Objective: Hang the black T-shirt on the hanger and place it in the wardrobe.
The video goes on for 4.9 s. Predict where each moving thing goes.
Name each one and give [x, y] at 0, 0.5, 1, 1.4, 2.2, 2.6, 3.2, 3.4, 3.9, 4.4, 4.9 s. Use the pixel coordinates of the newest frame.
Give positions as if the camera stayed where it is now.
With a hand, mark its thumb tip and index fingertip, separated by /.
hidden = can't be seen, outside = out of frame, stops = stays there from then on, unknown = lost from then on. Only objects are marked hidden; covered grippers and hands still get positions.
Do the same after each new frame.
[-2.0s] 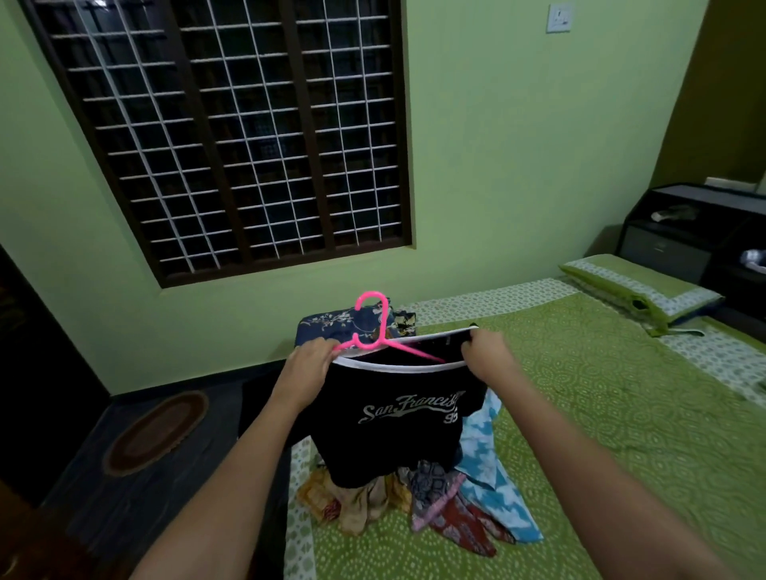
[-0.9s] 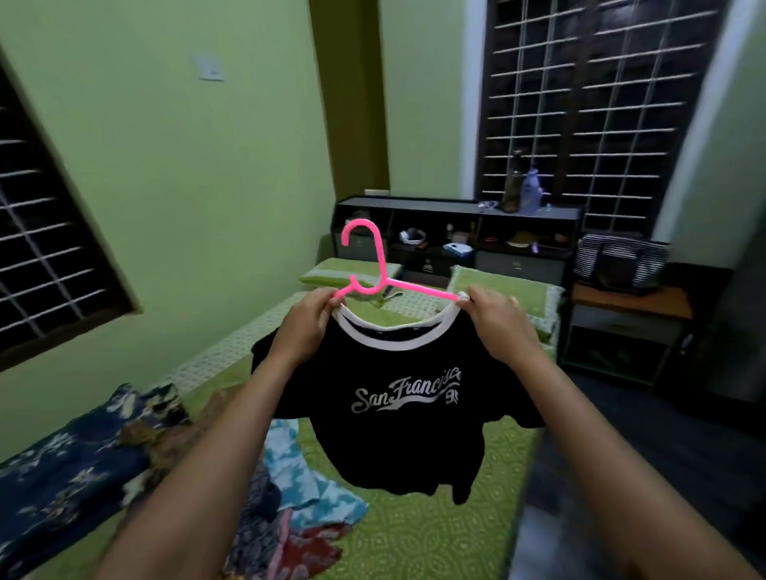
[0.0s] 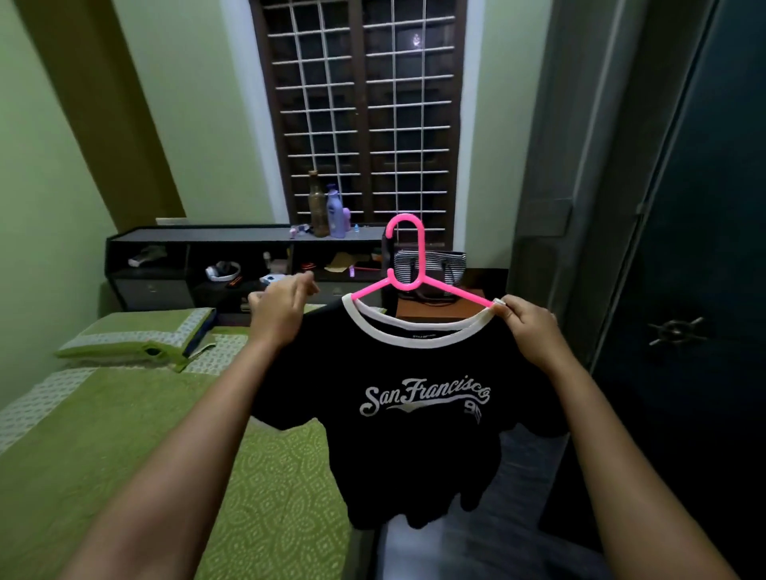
black San Francisco T-shirt: [415, 413] [444, 312] [502, 255] [565, 233] [626, 143] [714, 85] outside outside outside stops
pink plastic hanger: [419, 279] [458, 215] [522, 184] [605, 162] [743, 77] outside outside outside outside outside hidden
left hand: [320, 279]/[325, 295] [416, 218]/[407, 226] [486, 188]/[480, 190] [563, 170]/[565, 170] [760, 98]/outside outside outside outside outside [740, 163]/outside [614, 177]/[649, 181]
right hand: [497, 298]/[495, 317] [493, 234]/[494, 225] [556, 191]/[553, 194] [635, 172]/[635, 175] outside outside outside outside outside [760, 182]/outside [577, 192]/[590, 220]

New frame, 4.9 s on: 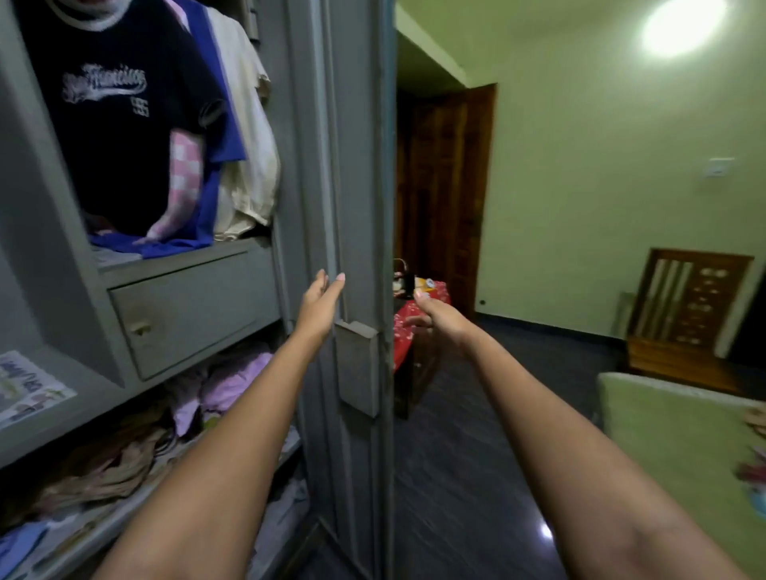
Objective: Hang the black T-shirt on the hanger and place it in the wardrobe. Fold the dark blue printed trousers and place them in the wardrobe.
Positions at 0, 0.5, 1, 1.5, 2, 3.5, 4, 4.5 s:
left hand: [342, 280]/[324, 274] [564, 288]/[534, 282] [552, 256]/[533, 257] [545, 227]/[532, 230] [555, 202]/[546, 204] outside outside outside
right hand: [410, 289]/[408, 305] [704, 319]/[695, 337] [648, 283]/[649, 297] [609, 251]/[620, 261] [604, 214]/[611, 222] outside outside outside

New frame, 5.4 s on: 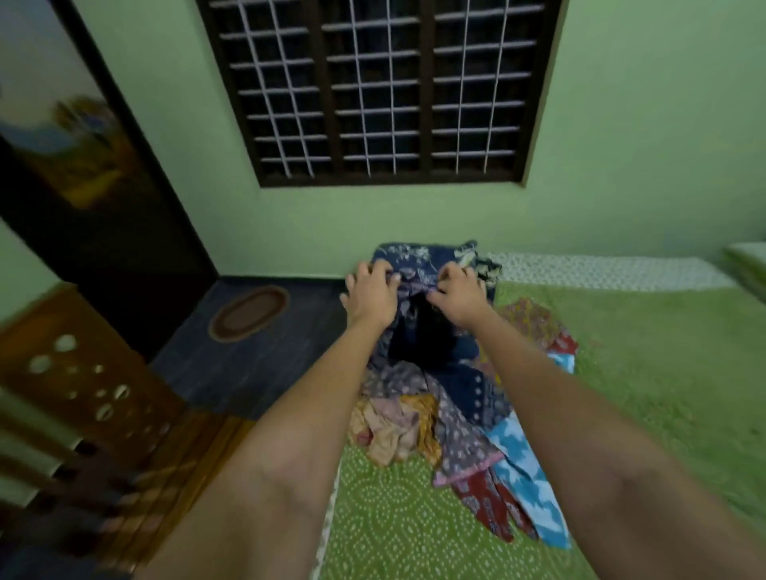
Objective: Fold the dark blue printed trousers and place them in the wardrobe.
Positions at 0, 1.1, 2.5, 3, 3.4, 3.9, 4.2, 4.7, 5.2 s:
dark blue printed garment: [425, 335] [399, 359] [416, 403] [410, 410] [408, 405] [416, 387] [410, 411] [404, 421] [416, 346]
left hand: [397, 271]/[387, 273] [367, 190]/[401, 218] [397, 297]/[423, 314] [371, 325]/[392, 332] [288, 302]/[302, 315] [281, 252]/[279, 274] [294, 294]/[287, 311] [297, 343]/[294, 341] [263, 195]/[265, 195]
right hand: [429, 292]/[441, 302] [429, 224]/[443, 245] [427, 285]/[445, 304] [443, 291]/[442, 303] [536, 304]/[529, 320] [574, 261]/[574, 270] [555, 309]/[568, 322] [539, 361]/[554, 367] [608, 225]/[604, 234]

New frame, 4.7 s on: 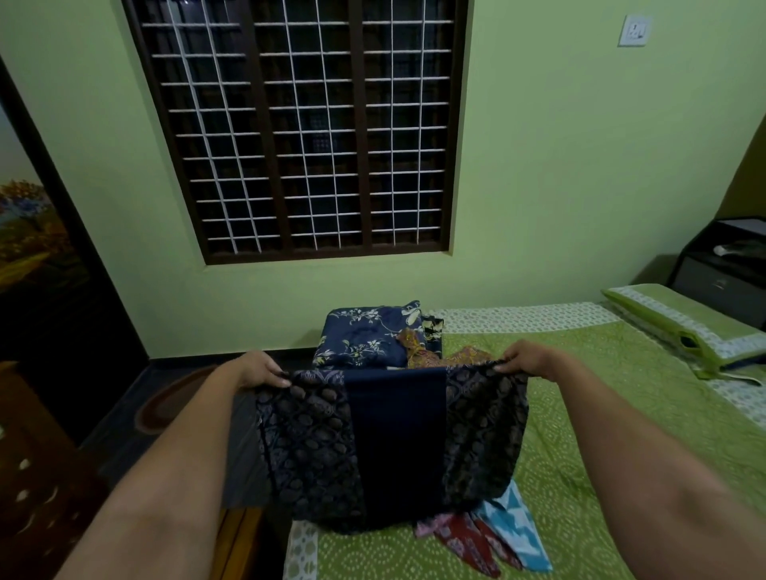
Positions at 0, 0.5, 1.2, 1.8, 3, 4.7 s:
dark blue printed garment: [395, 442] [400, 367] [427, 328] [418, 377] outside [652, 454]
left hand: [288, 382]/[283, 383] [264, 249]/[262, 251] [433, 174]/[446, 164] [417, 195]/[413, 195] outside [644, 558]/[657, 541]
right hand: [496, 369]/[508, 372] [524, 258]/[523, 265] [432, 162]/[432, 162] [462, 247]/[428, 254] outside outside/[713, 556]

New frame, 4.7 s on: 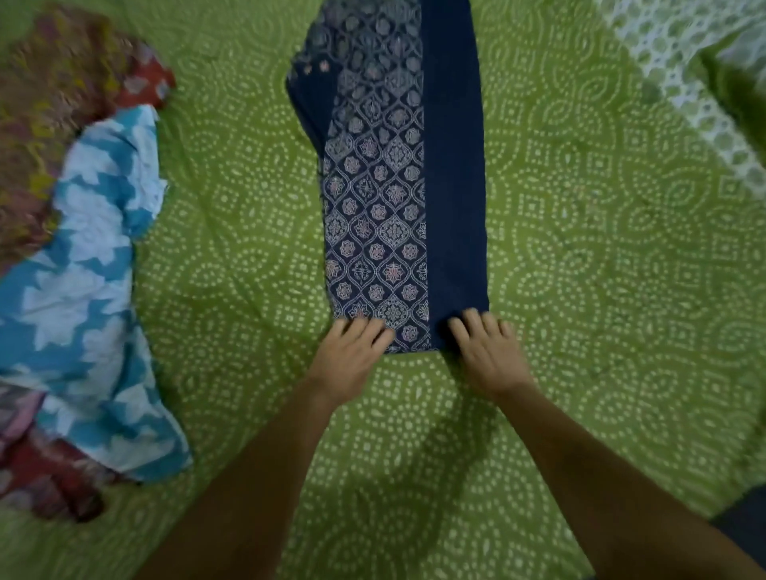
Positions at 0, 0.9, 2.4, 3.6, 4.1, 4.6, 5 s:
dark blue printed garment: [401, 179] [420, 353] [419, 345] [406, 362] [389, 371] [400, 360] [403, 359]
left hand: [355, 372]/[380, 338] [429, 500]/[423, 474] [390, 356]/[354, 317] [190, 385]/[181, 382] [175, 360]/[174, 383] [223, 291]/[213, 276] [274, 290]/[279, 278]
right hand: [469, 354]/[459, 325] [438, 471]/[450, 472] [441, 352]/[452, 325] [285, 408]/[292, 356] [235, 407]/[252, 346] [314, 293]/[312, 280] [325, 296]/[323, 286]

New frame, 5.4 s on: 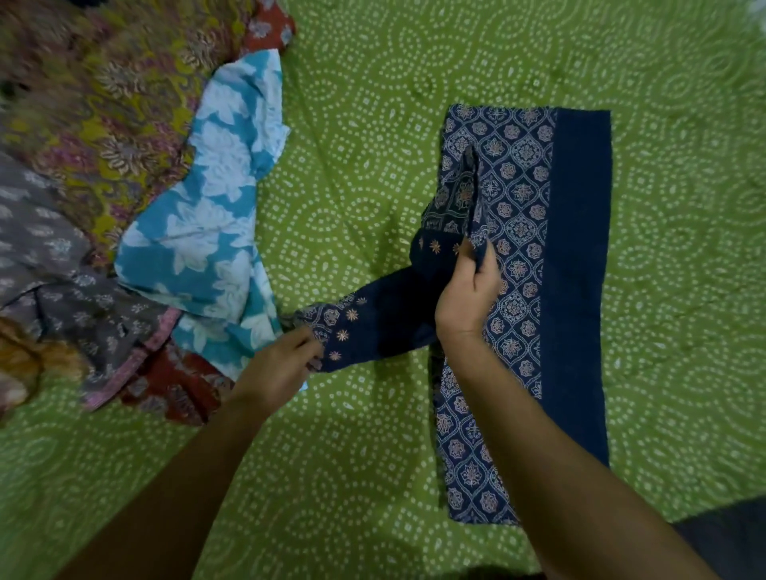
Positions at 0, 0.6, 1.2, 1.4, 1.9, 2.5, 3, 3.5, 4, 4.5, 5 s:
dark blue printed garment: [524, 311] [513, 309] [515, 308] [520, 313] [540, 319] [520, 307] [512, 301] [525, 238] [519, 286] [513, 283] [509, 279]
left hand: [303, 368]/[319, 356] [310, 345]/[313, 339] [296, 317]/[288, 326] [329, 339]/[301, 320] [510, 335]/[512, 276] [506, 347]/[483, 299] [437, 399]/[485, 385] [485, 270]/[458, 284] [490, 366]/[462, 364] [455, 303]/[441, 272] [442, 323]/[487, 303]
right hand: [462, 243]/[460, 237] [347, 364]/[329, 311] [401, 366]/[365, 332] [408, 355]/[394, 330] [539, 302]/[491, 308] [577, 366]/[579, 347] [593, 424]/[548, 404] [575, 298]/[552, 308] [571, 386]/[584, 387] [578, 331]/[592, 318] [572, 337]/[532, 317]

